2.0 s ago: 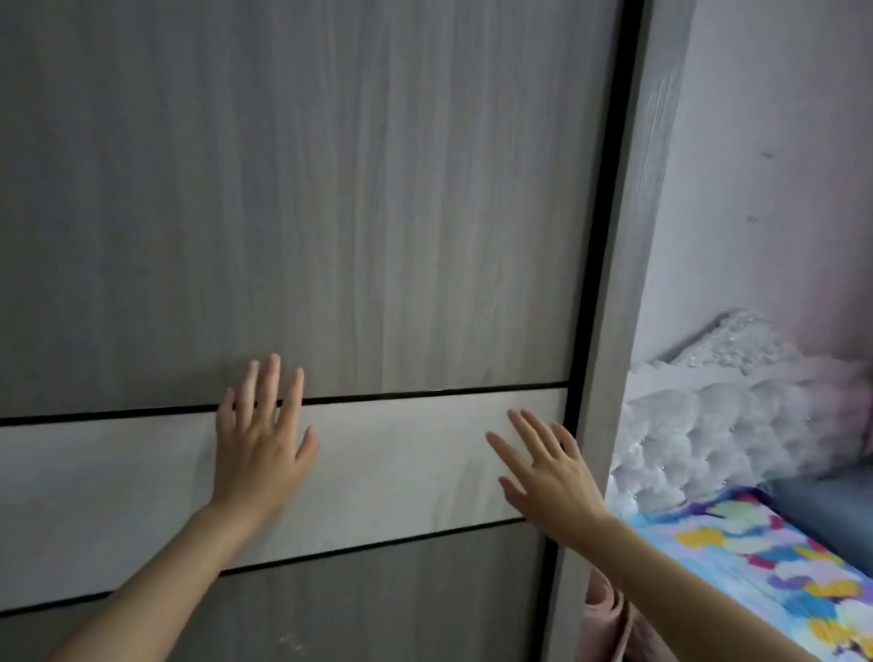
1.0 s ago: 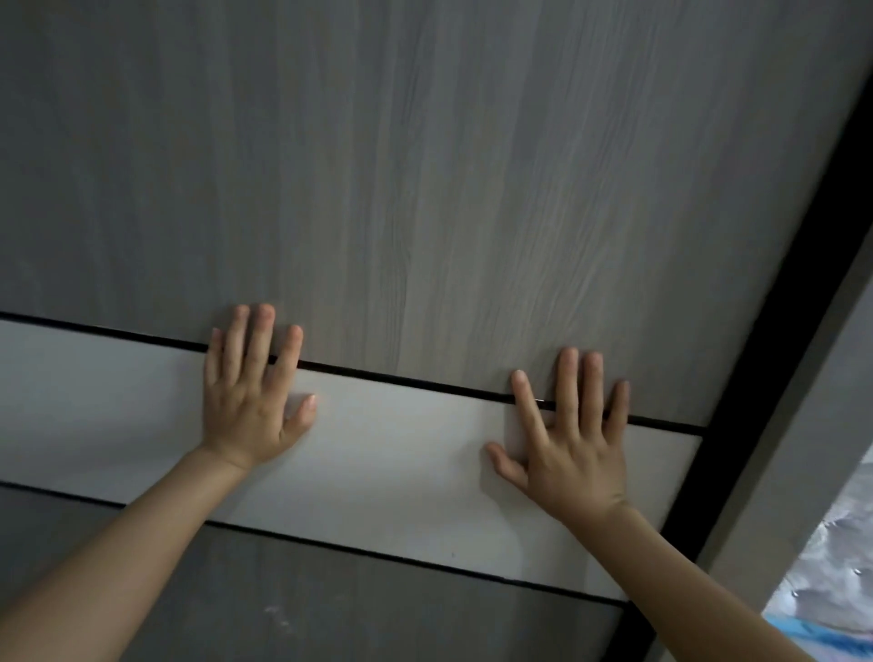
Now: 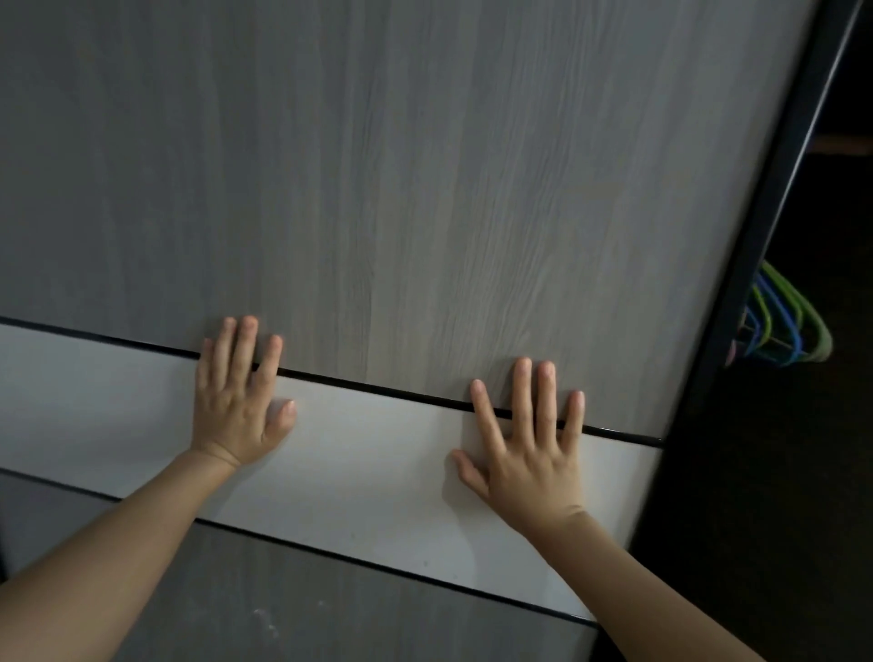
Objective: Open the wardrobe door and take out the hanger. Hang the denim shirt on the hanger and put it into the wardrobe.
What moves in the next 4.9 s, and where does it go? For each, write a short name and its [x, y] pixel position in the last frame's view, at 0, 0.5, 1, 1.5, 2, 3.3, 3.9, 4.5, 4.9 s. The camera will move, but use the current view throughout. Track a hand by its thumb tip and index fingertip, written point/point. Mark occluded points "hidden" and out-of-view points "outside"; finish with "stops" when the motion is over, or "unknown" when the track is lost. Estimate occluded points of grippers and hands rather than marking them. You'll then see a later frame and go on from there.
grey sliding wardrobe door: [327, 314] [172, 290] outside [10, 234] [54, 246] [54, 246] hidden hidden hidden
pink hanger: hidden [639, 262] [639, 262] [639, 262] [651, 256] [536, 330] outside hidden hidden
left hand: [298, 390]/[278, 326] [168, 363]/[124, 316] [258, 370]/[220, 307] [276, 343]/[250, 289] [251, 343]/[244, 293] [259, 361]/[245, 321] outside unknown
right hand: [461, 432]/[486, 370] [429, 429]/[395, 379] [325, 331]/[301, 308] [547, 316]/[547, 276] [693, 326]/[706, 292] [864, 411]/[844, 350] unknown

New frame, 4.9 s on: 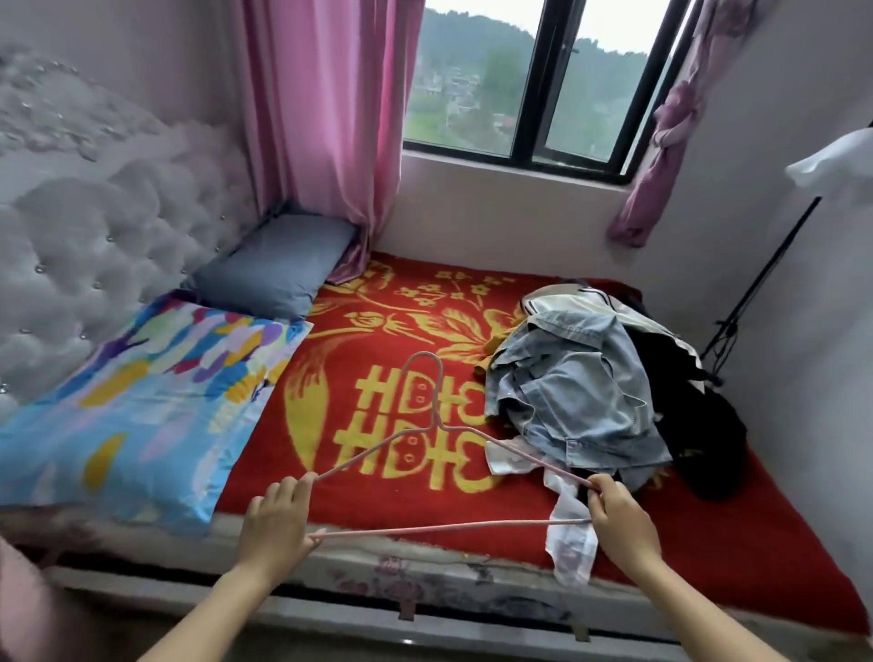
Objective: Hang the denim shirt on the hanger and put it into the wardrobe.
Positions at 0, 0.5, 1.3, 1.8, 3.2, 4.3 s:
pink hanger: [443, 471] [417, 464] hidden hidden hidden outside
light blue denim shirt: [576, 389] [576, 389] [576, 389] [576, 389] [565, 399] [512, 461]
left hand: [313, 595]/[304, 515] [361, 475]/[349, 409] [516, 371]/[502, 343] [530, 336]/[518, 312] [475, 394]/[452, 370] outside
right hand: [592, 490]/[586, 489] [532, 462]/[544, 441] [603, 362]/[604, 355] [607, 338]/[614, 329] [541, 368]/[537, 366] outside

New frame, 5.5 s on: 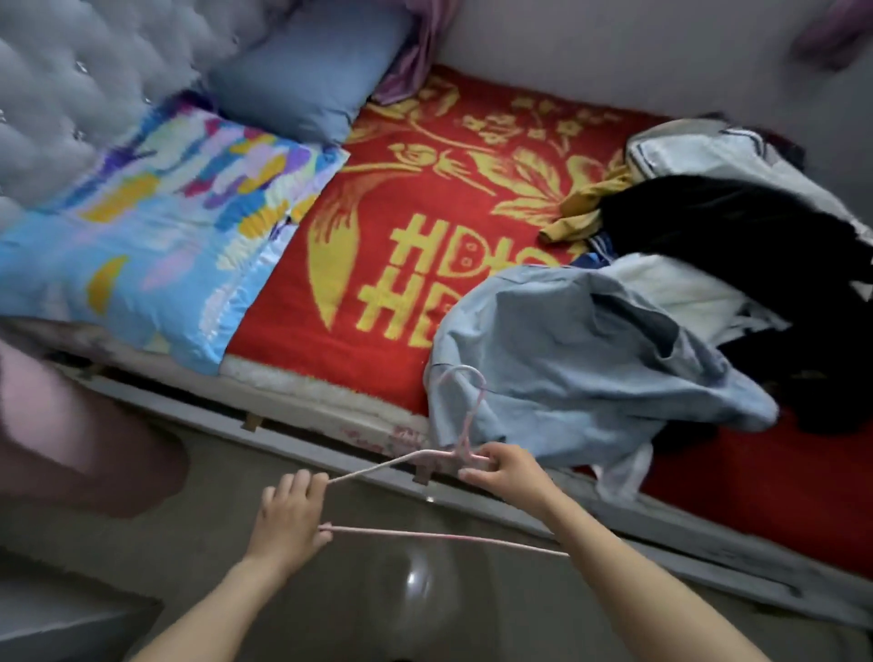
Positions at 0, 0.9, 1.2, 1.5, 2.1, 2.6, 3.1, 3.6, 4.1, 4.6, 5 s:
pink hanger: [450, 485] [866, 390] outside outside outside [676, 173] outside outside outside outside [704, 31]
light blue denim shirt: [580, 369] [580, 369] [580, 369] [580, 369] [582, 347] [548, 280] [538, 11] [516, 39] [523, 95] [541, 134] [485, 182]
left hand: [319, 594]/[319, 499] [654, 336]/[656, 288] [717, 403]/[725, 359] [783, 419]/[743, 368] [732, 311]/[739, 307] [600, 141]/[633, 120] outside outside outside [464, 26]/[466, 9] outside
right hand: [455, 475]/[480, 482] outside outside outside outside [657, 191]/[680, 187] outside outside outside outside [653, 5]/[656, 37]

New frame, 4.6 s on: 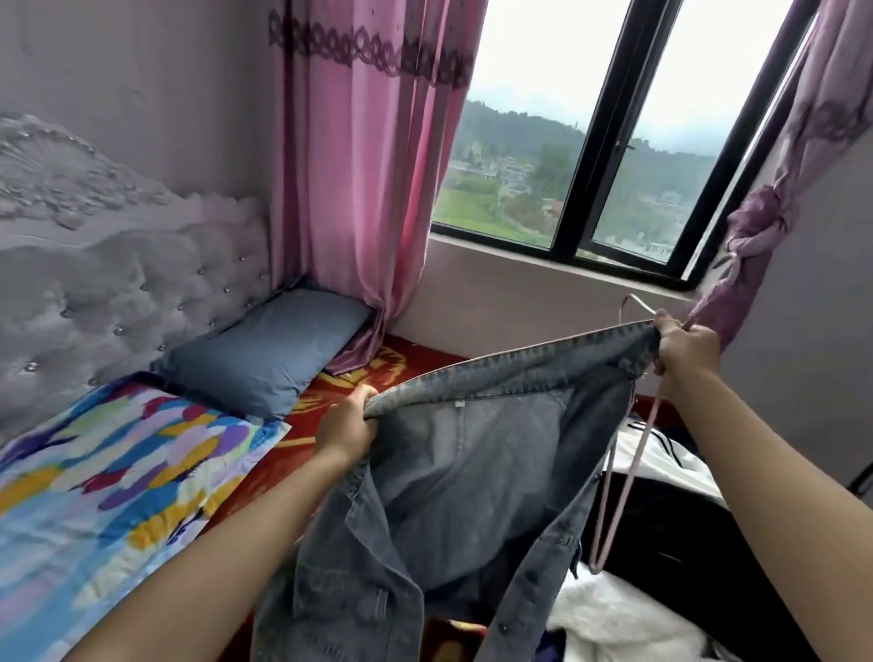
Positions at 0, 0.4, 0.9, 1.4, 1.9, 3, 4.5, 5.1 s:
pink hanger: [648, 416] [576, 442] [469, 472] [585, 373] [594, 462] [540, 478] [509, 337] [498, 275]
light blue denim shirt: [450, 498] [396, 540] [370, 530] [427, 489] [442, 523] [408, 529] [361, 470] [334, 459]
left hand: [373, 415]/[377, 399] [407, 385]/[441, 365] [397, 346]/[406, 342] [372, 407]/[384, 358] [387, 407]/[392, 387] [402, 344]/[403, 349] [442, 284]/[414, 259] [431, 247]/[397, 224]
right hand: [656, 309]/[661, 332] [530, 416]/[538, 436] [433, 459]/[439, 444] [544, 334]/[539, 328] [551, 446]/[562, 442] [537, 446]/[534, 448] [606, 445]/[614, 433] [401, 513]/[440, 478]

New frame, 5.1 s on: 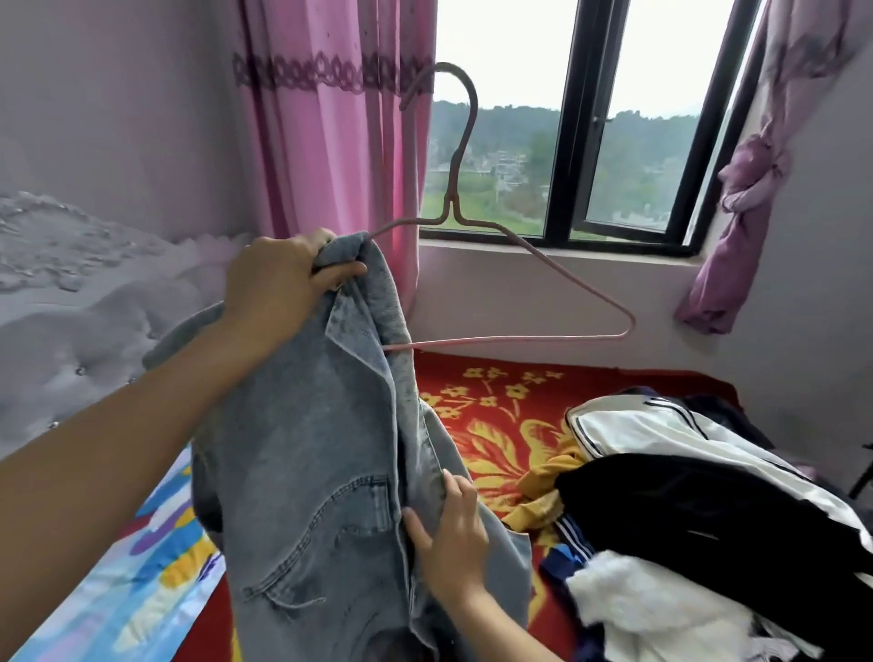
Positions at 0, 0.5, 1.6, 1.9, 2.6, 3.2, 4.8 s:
pink hanger: [443, 273] [389, 284] [343, 271] [322, 284] hidden hidden hidden
light blue denim shirt: [334, 478] [344, 486] [363, 430] [338, 421] outside hidden hidden
left hand: [368, 256]/[335, 239] [314, 272]/[283, 244] [254, 280]/[240, 237] [196, 288]/[186, 233] unknown
right hand: [396, 523]/[433, 483] [540, 465]/[556, 436] [451, 341]/[467, 363] [434, 290]/[433, 246] outside unknown

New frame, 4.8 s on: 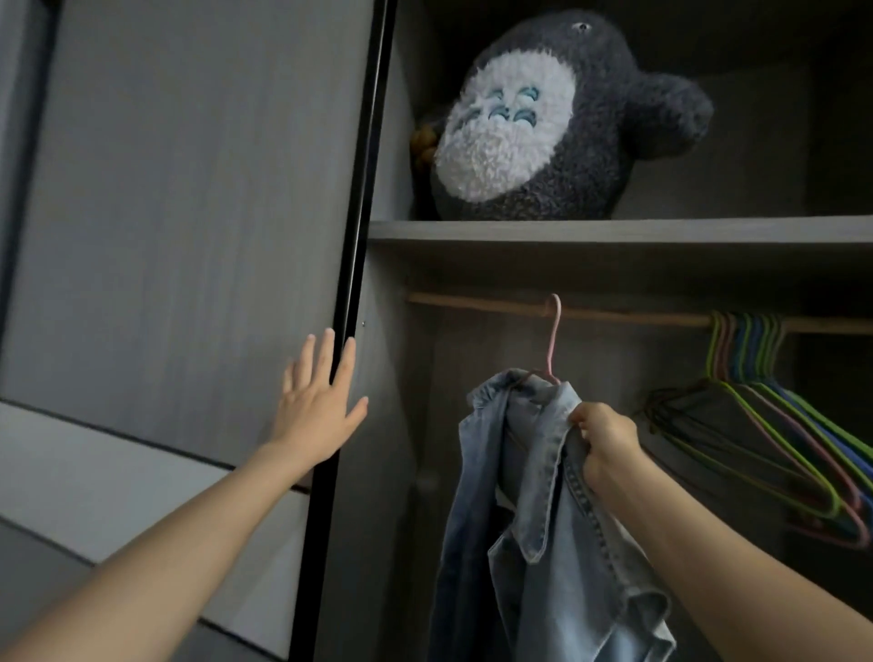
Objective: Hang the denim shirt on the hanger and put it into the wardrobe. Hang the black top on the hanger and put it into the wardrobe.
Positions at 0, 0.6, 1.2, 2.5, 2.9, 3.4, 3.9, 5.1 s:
pink hanger: [550, 389] [467, 337] [426, 345] [438, 344] [438, 344] [438, 344] hidden hidden
light blue denim shirt: [539, 532] [442, 442] [406, 452] [420, 467] [420, 467] [420, 467] hidden hidden
lime green hanger: [737, 437] [737, 437] [737, 437] [754, 405] [688, 401] [712, 436] hidden hidden
left hand: [367, 391]/[346, 333] [358, 385]/[342, 323] [359, 375]/[344, 319] [503, 489]/[500, 430] [534, 502]/[521, 447] [674, 595]/[652, 473] unknown
right hand: [569, 424]/[566, 423] [479, 346]/[488, 348] [437, 357]/[439, 366] [812, 420]/[810, 413] [771, 392]/[779, 405] outside unknown

